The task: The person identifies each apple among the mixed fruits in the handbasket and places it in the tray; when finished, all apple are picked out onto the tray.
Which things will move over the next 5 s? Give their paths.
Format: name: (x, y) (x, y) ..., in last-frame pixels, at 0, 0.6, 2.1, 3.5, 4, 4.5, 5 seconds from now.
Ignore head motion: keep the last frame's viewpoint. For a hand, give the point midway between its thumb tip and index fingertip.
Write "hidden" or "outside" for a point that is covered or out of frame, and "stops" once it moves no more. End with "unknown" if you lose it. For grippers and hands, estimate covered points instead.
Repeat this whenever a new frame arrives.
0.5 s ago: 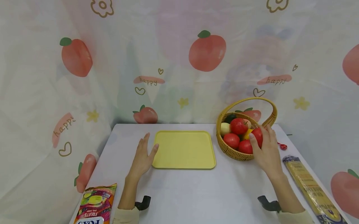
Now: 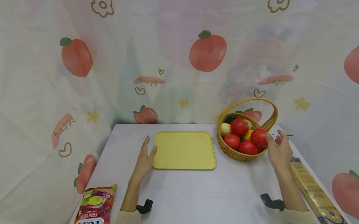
red apple: (259, 138) (260, 137) (258, 134) (245, 126) (237, 123) (226, 121) (213, 120)
left hand: (159, 140) (155, 146) (155, 154) stops
right hand: (280, 131) (281, 132) (276, 128) (262, 120) (253, 117) (242, 114) (230, 114)

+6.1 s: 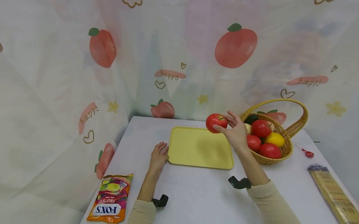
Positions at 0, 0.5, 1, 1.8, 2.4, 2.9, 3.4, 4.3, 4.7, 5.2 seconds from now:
red apple: (217, 123) (208, 125) (199, 125) (189, 125) (183, 127) (181, 129) stops
right hand: (228, 117) (218, 119) (208, 119) (197, 119) (191, 121) (189, 124) (186, 127) (203, 120) (220, 120) (246, 119)

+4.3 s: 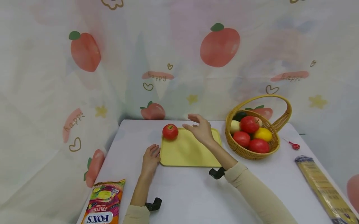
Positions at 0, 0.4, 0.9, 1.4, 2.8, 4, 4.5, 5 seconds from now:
right hand: (192, 120) (209, 118) (233, 117) (255, 117) (263, 118) (265, 116) stops

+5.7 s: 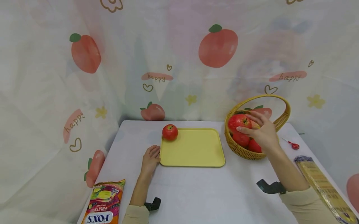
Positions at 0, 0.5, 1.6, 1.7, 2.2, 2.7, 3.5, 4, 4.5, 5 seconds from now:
red apple: (239, 124) (227, 124) (206, 124) (205, 124) (198, 127) (195, 128) (192, 132) (188, 131) stops
right hand: (250, 117) (238, 118) (215, 118) (214, 118) (207, 121) (203, 123) (201, 126) (199, 127) (202, 126) (211, 121)

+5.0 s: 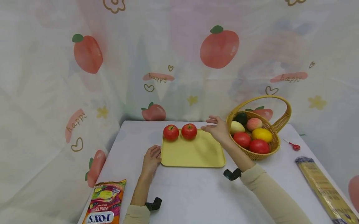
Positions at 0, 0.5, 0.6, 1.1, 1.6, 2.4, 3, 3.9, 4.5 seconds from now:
right hand: (212, 121) (221, 121) (223, 121) (236, 120) (253, 122) (266, 131) (266, 136) (261, 137) (260, 138)

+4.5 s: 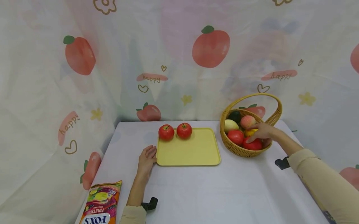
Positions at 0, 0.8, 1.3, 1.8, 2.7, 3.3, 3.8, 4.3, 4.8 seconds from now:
red apple: (252, 144) (254, 143) (256, 141) (257, 137) (247, 128) (233, 129) (220, 128) (212, 129) (201, 131)
right hand: (253, 135) (256, 134) (259, 130) (260, 128) (255, 120) (242, 123) (231, 123) (222, 124) (212, 126)

